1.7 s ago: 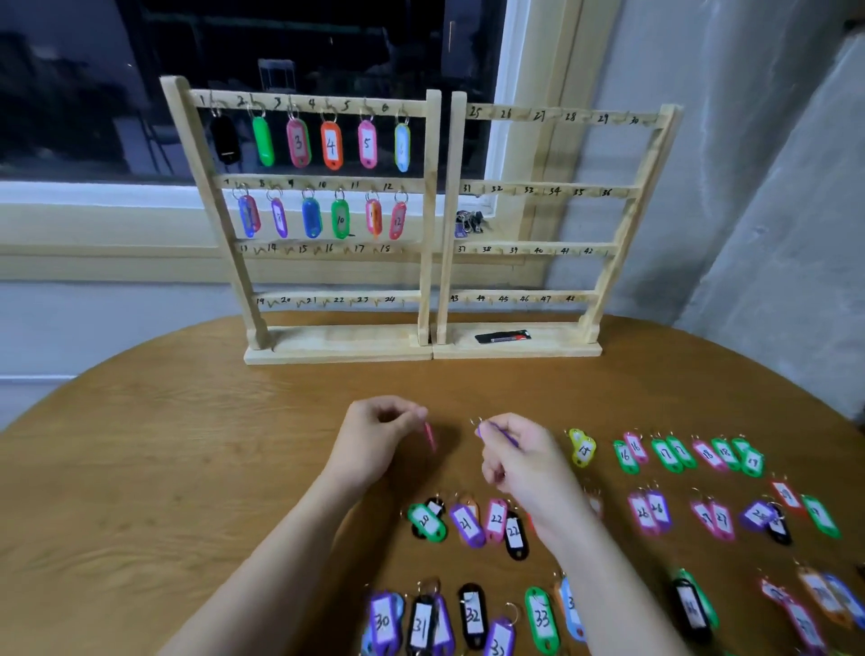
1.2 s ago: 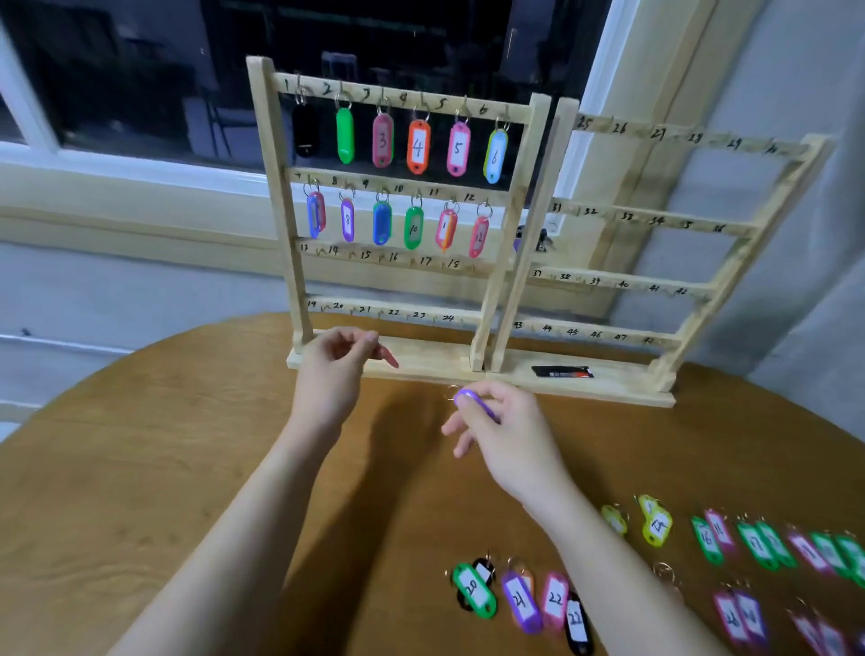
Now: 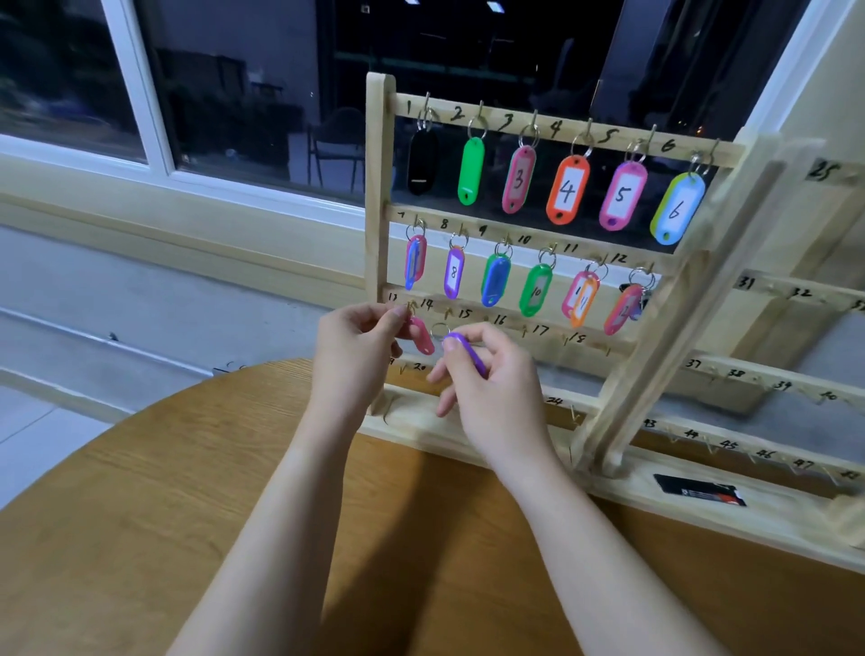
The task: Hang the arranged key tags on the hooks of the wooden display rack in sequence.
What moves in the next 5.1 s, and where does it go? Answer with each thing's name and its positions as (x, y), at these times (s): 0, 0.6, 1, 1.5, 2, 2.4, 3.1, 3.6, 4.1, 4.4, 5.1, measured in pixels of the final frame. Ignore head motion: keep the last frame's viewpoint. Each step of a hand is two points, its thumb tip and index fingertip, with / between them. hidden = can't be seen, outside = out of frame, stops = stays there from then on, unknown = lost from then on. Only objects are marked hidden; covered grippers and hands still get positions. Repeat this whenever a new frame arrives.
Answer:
pink key tag 13: (420, 335) (404, 329) (404, 329) (404, 329) hidden hidden hidden hidden hidden hidden hidden
purple key tag 13: (469, 354) (434, 321) (431, 322) (420, 343) (412, 335) (405, 330) stops
yellow key tag 14: outside outside outside outside outside outside outside outside outside outside (548, 509)
yellow key tag 14: outside outside outside outside outside outside outside outside outside outside (602, 509)
left hand: (398, 305)/(419, 322) (366, 295)/(377, 305) (356, 286)/(367, 293) (354, 284)/(366, 288) (471, 312)/(480, 323) outside outside outside outside outside (460, 437)/(457, 479)
right hand: (452, 338)/(442, 349) (422, 307)/(409, 322) (418, 306)/(409, 319) (414, 344)/(413, 371) (684, 559)/(694, 601) outside outside outside outside outside (573, 490)/(575, 532)

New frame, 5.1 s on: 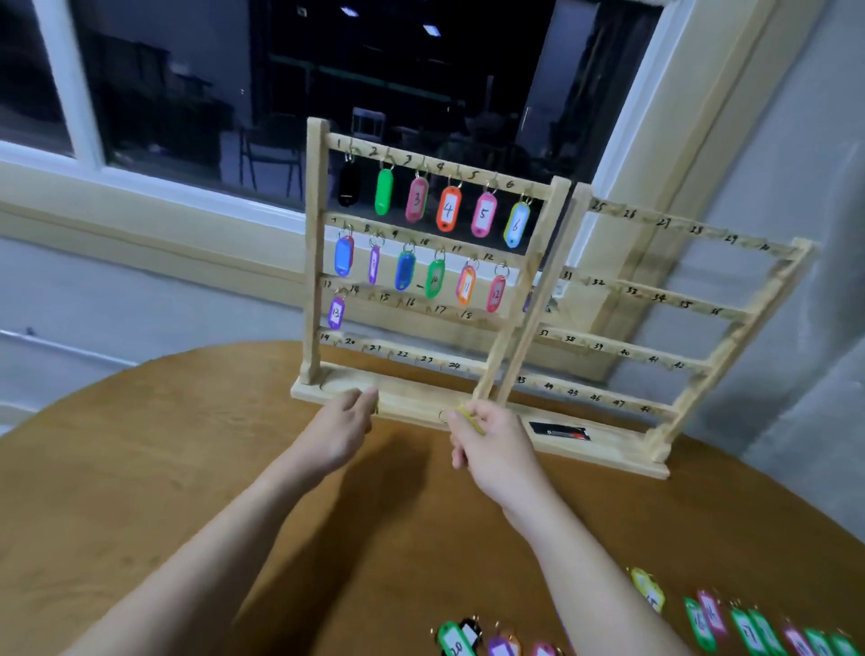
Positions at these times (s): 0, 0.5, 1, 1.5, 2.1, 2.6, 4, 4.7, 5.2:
yellow key tag 14: (430, 419) (356, 343) (363, 313) (366, 309) (352, 315) (350, 317) (359, 320) stops
yellow key tag 14: (470, 421) (398, 378) (398, 341) (406, 346) (373, 304) (367, 303) (370, 328) stops
yellow key tag 15: (650, 592) (650, 592) (650, 592) (650, 592) (650, 592) (650, 592) (650, 592) (666, 590) (707, 596)
left hand: (378, 384)/(375, 415) (355, 324)/(357, 347) (357, 290)/(364, 311) (359, 291)/(365, 318) (347, 309)/(346, 326) (338, 315)/(339, 329) (535, 519)/(516, 524) (638, 579)/(630, 574) (630, 550)/(635, 562)
right hand: (452, 409)/(454, 439) (396, 360)/(384, 372) (401, 326)/(390, 344) (409, 327)/(398, 345) (380, 295)/(367, 310) (376, 295)/(359, 319) (633, 547)/(632, 580) (642, 588)/(662, 591) (680, 583)/(685, 605)

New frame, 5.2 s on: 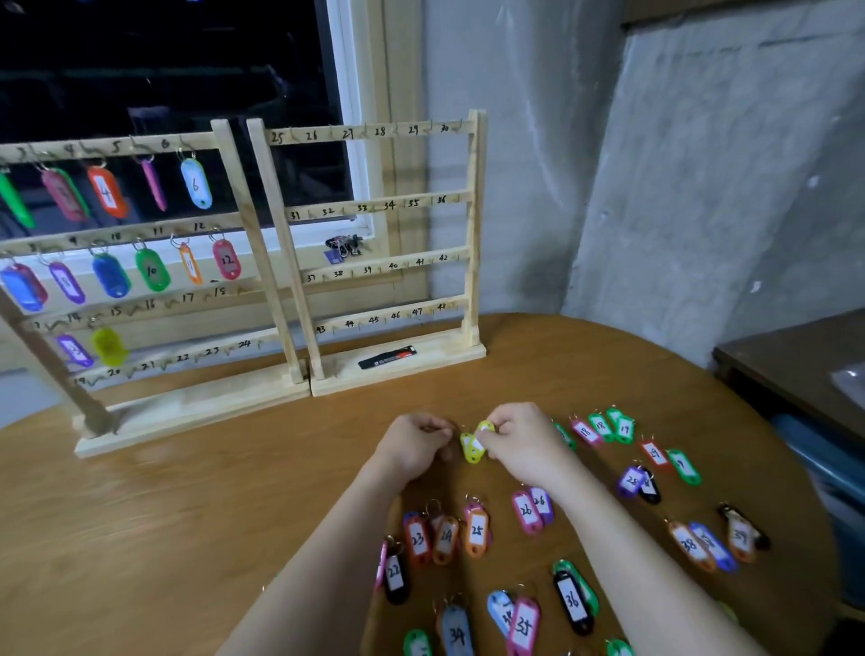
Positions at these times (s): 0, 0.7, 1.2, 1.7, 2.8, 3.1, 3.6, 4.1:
yellow key tag 15: (482, 434) (535, 445) (538, 457) (428, 422) (166, 329) (151, 330) (150, 329) (141, 332)
yellow key tag 15: (470, 448) (467, 453) (460, 458) (346, 436) (146, 332) (140, 337) (139, 341) (141, 345)
left hand: (448, 428)/(453, 436) (458, 437)/(446, 438) (473, 439)/(458, 444) (356, 408)/(352, 427) (113, 311)/(131, 322) (118, 316)/(129, 319) (123, 325)/(133, 329) (130, 360)/(126, 352)
right hand: (479, 434)/(484, 448) (546, 417)/(516, 434) (540, 429)/(521, 455) (432, 396)/(423, 424) (163, 302)/(155, 323) (149, 302)/(138, 322) (148, 302)/(136, 324) (143, 305)/(141, 337)

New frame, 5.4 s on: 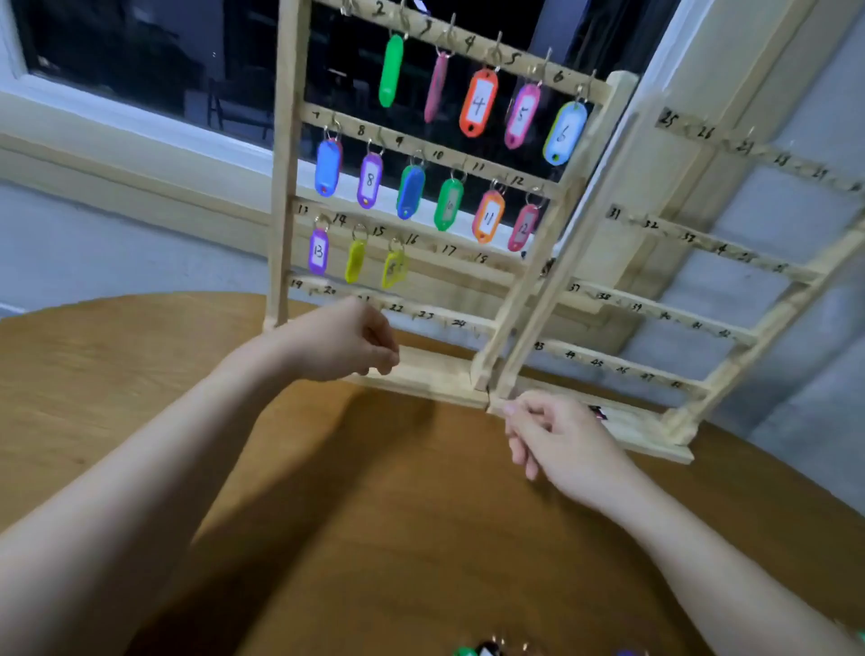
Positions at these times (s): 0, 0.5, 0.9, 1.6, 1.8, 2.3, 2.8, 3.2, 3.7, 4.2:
green key tag 16: hidden (755, 641) (755, 641) (727, 613) (700, 589) (685, 618) (513, 419) (444, 281) (416, 268) (430, 275)
pink key tag 16: hidden (774, 633) (774, 633) (751, 610) (763, 606) outside (706, 425) (522, 275) (447, 256) (441, 282)
left hand: (390, 362)/(390, 366) (604, 569)/(596, 551) (779, 646)/(751, 619) (712, 569)/(713, 592) (686, 551)/(698, 581) (715, 561)/(692, 614) (497, 364)/(502, 383) (440, 241)/(435, 249) (409, 228)/(415, 237) (428, 236)/(428, 249)
right hand: (506, 403)/(513, 443) (811, 618)/outside (824, 654)/outside (741, 606)/(762, 634) (751, 597)/(742, 617) (830, 626)/outside (718, 391)/(693, 429) (534, 256)/(520, 296) (450, 248)/(436, 281) (445, 274)/(422, 287)

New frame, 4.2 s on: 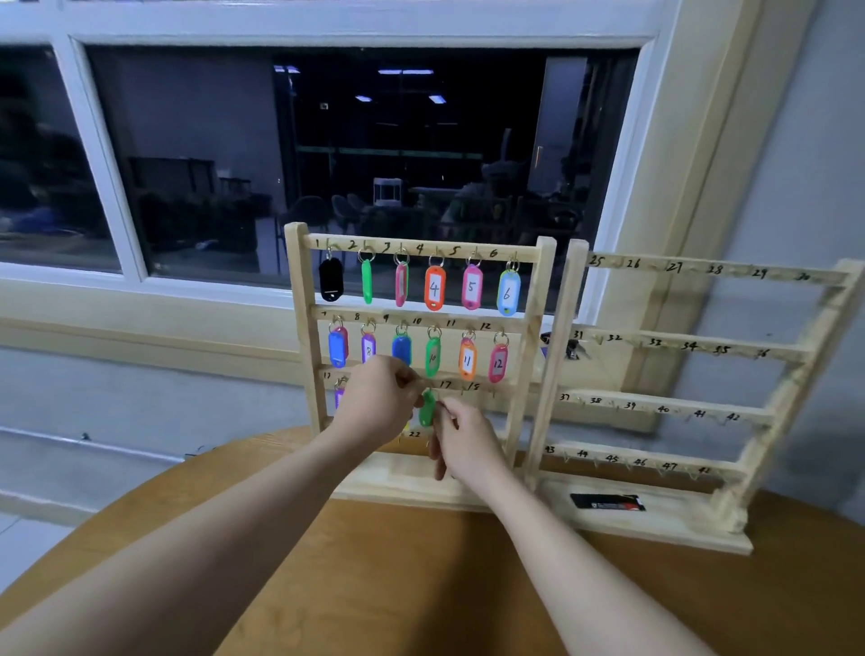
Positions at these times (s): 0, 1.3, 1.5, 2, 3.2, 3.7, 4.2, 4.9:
green key tag 17: outside outside outside outside (450, 486) (437, 414) (450, 409) (453, 406)
green key tag 17: hidden outside outside outside (595, 539) (479, 411) (474, 402) (466, 419)
left hand: (419, 378)/(421, 388) outside outside outside (444, 449)/(445, 468) (432, 377)/(433, 389) (446, 378)/(444, 400) (447, 380)/(439, 402)
right hand: (440, 405)/(422, 420) outside outside outside (594, 515)/(585, 540) (485, 395)/(470, 403) (481, 388)/(466, 394) (472, 419)/(458, 427)

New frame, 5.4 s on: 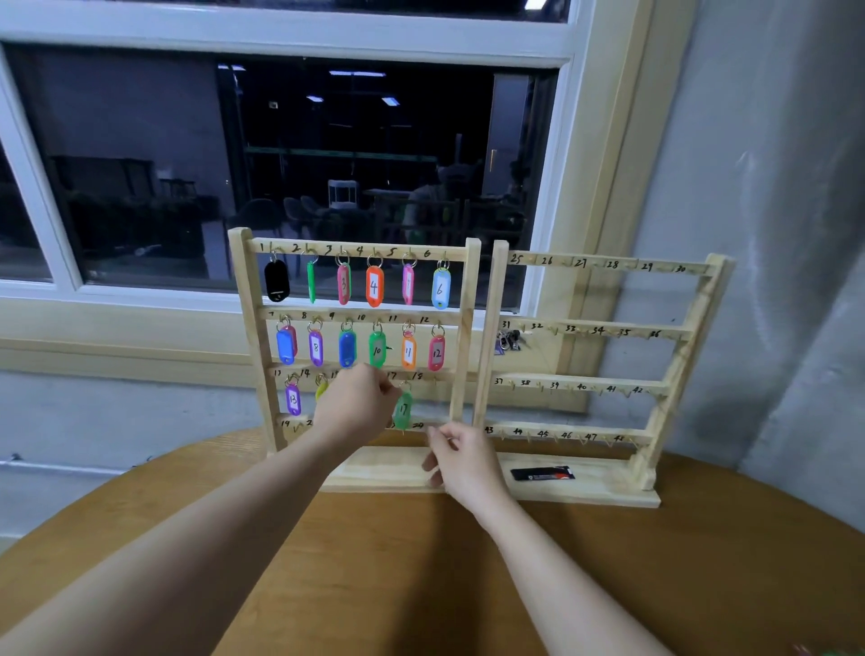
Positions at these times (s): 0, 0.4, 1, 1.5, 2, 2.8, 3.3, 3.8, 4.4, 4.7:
pink key tag 18: outside outside outside outside outside (417, 506) (404, 438) (426, 391) (423, 401) (424, 405)
green key tag 18: outside outside outside outside outside (595, 517) (450, 427) (466, 384) (459, 385) (454, 394)
left hand: (391, 389)/(388, 410) (473, 434)/(464, 459) (774, 621)/(751, 641) (814, 655)/(778, 621) (798, 633)/(800, 649) (405, 470)/(403, 489) (400, 404)/(397, 419) (418, 365)/(420, 382) (415, 382)/(417, 405) (418, 386)/(419, 405)
right hand: (433, 428)/(427, 451) (546, 466)/(541, 498) outside outside outside (488, 513)/(495, 529) (437, 414)/(436, 417) (452, 385)/(441, 386) (446, 383)/(437, 385) (444, 392)/(434, 398)

